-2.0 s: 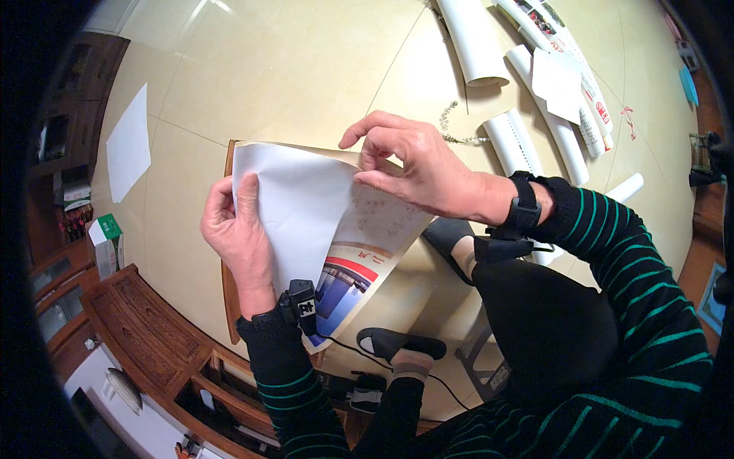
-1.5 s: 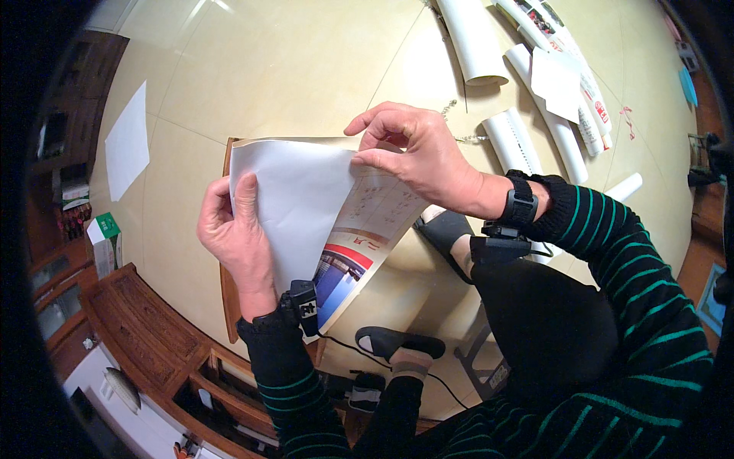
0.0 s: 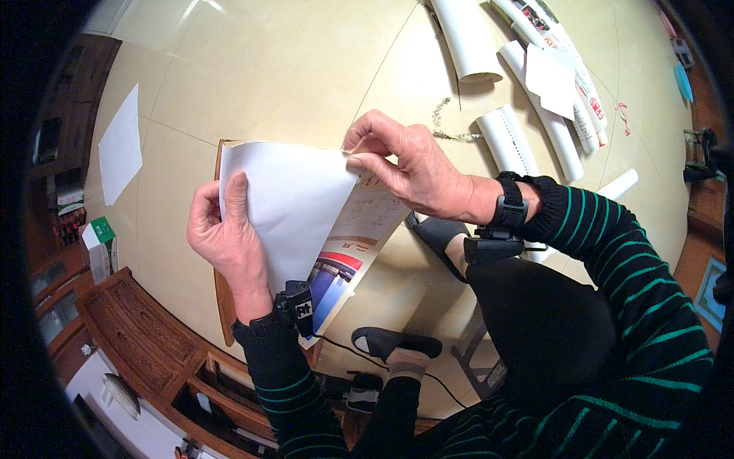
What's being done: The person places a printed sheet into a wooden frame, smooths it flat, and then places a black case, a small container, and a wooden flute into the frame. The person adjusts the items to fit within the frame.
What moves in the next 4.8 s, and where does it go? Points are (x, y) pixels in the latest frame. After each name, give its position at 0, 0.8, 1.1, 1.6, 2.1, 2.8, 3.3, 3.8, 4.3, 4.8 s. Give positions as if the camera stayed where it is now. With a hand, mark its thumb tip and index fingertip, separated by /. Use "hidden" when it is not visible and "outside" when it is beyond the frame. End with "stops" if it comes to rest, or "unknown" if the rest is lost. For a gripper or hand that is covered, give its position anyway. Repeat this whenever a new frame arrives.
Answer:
large printed calendar sheet with white back: (314, 229) (311, 228) (307, 228) (304, 226) (303, 224) (303, 226) (300, 227) (304, 239) stops
left hand: (240, 171)/(238, 187) (238, 164)/(245, 194) (235, 165)/(243, 193) (227, 171)/(236, 197) (227, 175)/(236, 202) (225, 177)/(234, 202) (223, 173)/(231, 194) (258, 176)/(259, 162) (249, 173)/(253, 164) (252, 175)/(247, 163)
right hand: (351, 162)/(354, 152) (346, 167)/(338, 151) (345, 174)/(335, 150) (358, 162)/(355, 147) (338, 167)/(336, 146) (335, 164)/(346, 160) (337, 170)/(350, 163) (337, 179)/(347, 169) (340, 185)/(352, 181) (338, 181)/(344, 180)

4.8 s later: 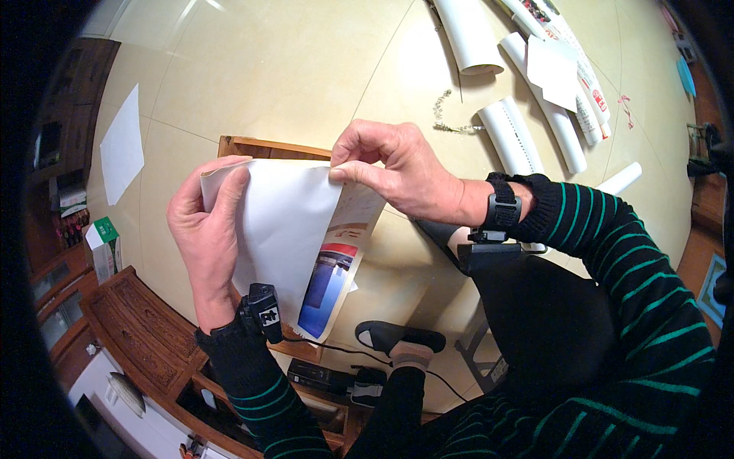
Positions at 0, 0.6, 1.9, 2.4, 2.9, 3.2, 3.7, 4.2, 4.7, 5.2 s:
large printed calendar sheet with white back: (300, 236) (294, 263) (291, 262) (278, 265) (270, 267) (272, 263) (282, 252) (309, 232) (331, 258) (333, 262)
left hand: (246, 170)/(241, 158) (284, 209)/(277, 194) (276, 205)/(269, 191) (256, 216)/(238, 201) (212, 213)/(210, 221) (205, 207)/(212, 213) (244, 215)/(247, 208) (264, 301)/(259, 295) (273, 324)/(258, 328) (277, 330)/(290, 322)
right hand: (333, 173)/(339, 172) (316, 201)/(318, 188) (315, 202)/(306, 188) (308, 211)/(315, 199) (312, 208)/(325, 202) (316, 200)/(325, 201) (327, 195)/(344, 194) (354, 120)/(367, 126) (379, 139)/(389, 141) (383, 132)/(390, 134)

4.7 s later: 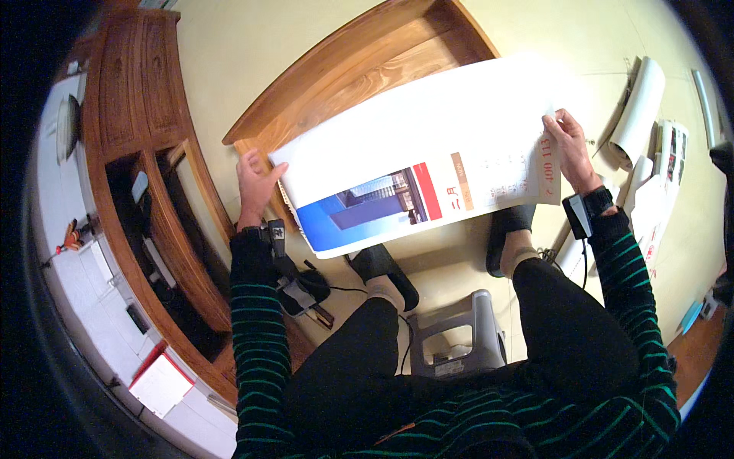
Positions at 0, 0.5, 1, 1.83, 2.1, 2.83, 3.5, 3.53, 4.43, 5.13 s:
large printed calendar sheet with white back: (419, 151) (416, 156) (417, 156) (481, 143) (518, 133) (481, 149) (446, 157) (446, 158) stops
left hand: (281, 160)/(259, 152) (281, 169)/(296, 173) (287, 162)/(294, 155) (498, 102)/(499, 14) (539, 67)/(526, 56) (436, 95)/(433, 97) (309, 174)/(303, 156) (309, 175)/(301, 156) (312, 184)/(326, 178) (332, 191)/(345, 188)
right hand: (545, 116)/(550, 125) (551, 115)/(554, 122) (552, 119)/(555, 125) (543, 121)/(548, 133) (555, 122)/(559, 134) (556, 120)/(555, 128) (572, 123)/(575, 128) (572, 123)/(575, 128) (579, 131)/(585, 137) (586, 125)/(588, 132)

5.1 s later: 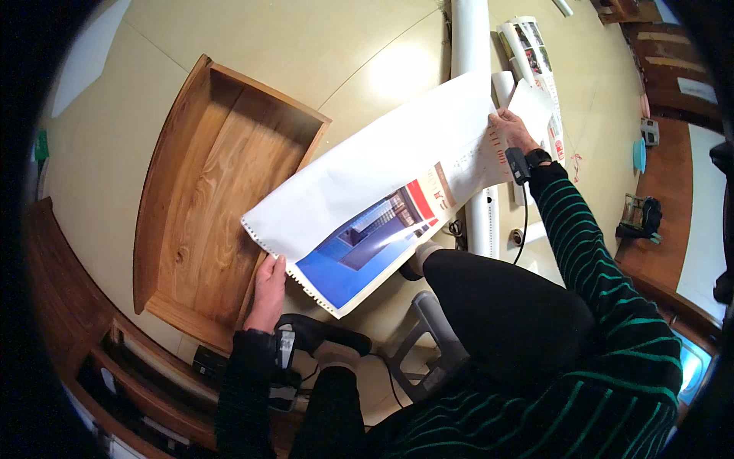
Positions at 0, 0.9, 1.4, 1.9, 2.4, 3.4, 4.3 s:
left hand: (282, 256)/(292, 249) (275, 263)/(282, 262) (275, 267)/(280, 272) (272, 270)/(270, 280) (280, 267)/(279, 261) (292, 244)/(281, 256) (315, 216)/(335, 181)
right hand: (489, 113)/(491, 118) (469, 104)/(473, 109) (462, 100)/(463, 102) (460, 104)/(463, 106) (461, 103)/(466, 98) (461, 108)/(461, 96) (419, 139)/(393, 134)

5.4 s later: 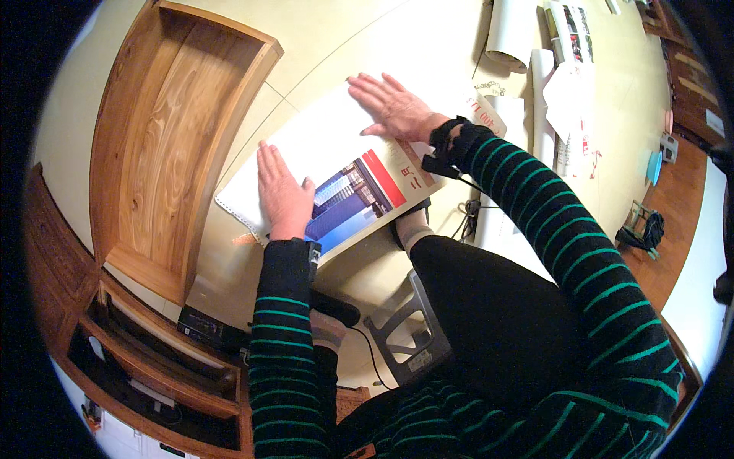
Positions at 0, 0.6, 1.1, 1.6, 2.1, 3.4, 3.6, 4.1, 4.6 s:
large printed calendar sheet with white back: (342, 161) (345, 149) (342, 154) (345, 155) (331, 203) (167, 167) (174, 167) (186, 160) (170, 172)
left hand: (307, 179)/(275, 144) (291, 201)/(236, 177) (262, 203)/(217, 202) (272, 194)/(238, 165) (250, 248)/(245, 220) (177, 275)/(170, 248) (182, 273)/(177, 246) (190, 276)/(184, 247) (183, 274)/(175, 259)
right hand: (362, 137)/(349, 89) (417, 85)/(420, 46) (418, 84)/(420, 45) (417, 85)/(408, 43) (468, 69)/(452, 55) (255, 64)/(251, 70) (265, 67)/(261, 67) (256, 55)/(251, 54) (254, 55)/(295, 30)

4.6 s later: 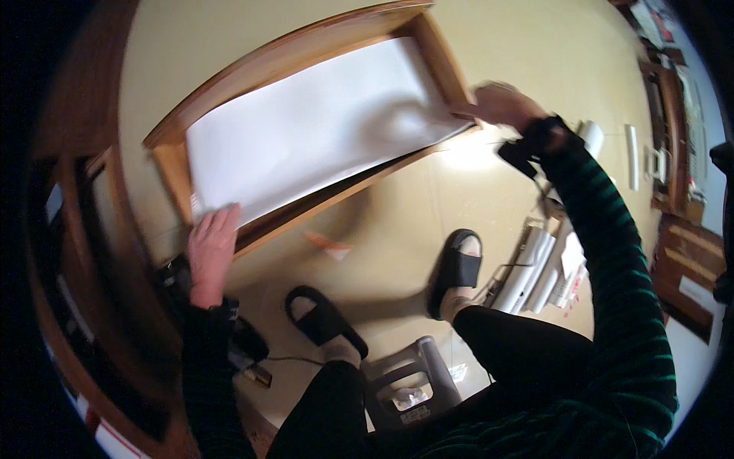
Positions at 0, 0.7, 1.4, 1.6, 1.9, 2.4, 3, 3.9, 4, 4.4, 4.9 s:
large printed calendar sheet with white back: (319, 129) (317, 165) (354, 186) (340, 159) (304, 114) (307, 129) (308, 125) (312, 118) (311, 119) (304, 124) (302, 133)
left hand: (233, 226)/(236, 205) (248, 262)/(235, 252) (231, 267)/(218, 233) (207, 260)/(179, 204) (180, 221)/(149, 175) (200, 215)/(182, 173) (197, 209)/(189, 169) (200, 207)/(202, 177) (203, 205)/(205, 177) (212, 214)/(210, 184) (211, 218)/(218, 196)
right hand: (449, 111)/(477, 117) (442, 101)/(461, 66) (475, 112)/(457, 91) (488, 77)/(476, 51) (486, 31)/(457, 23) (435, 64)/(421, 50) (433, 80)/(424, 55) (449, 105)/(441, 103) (447, 106)/(439, 105) (450, 108)/(433, 99) (446, 111)/(441, 112)

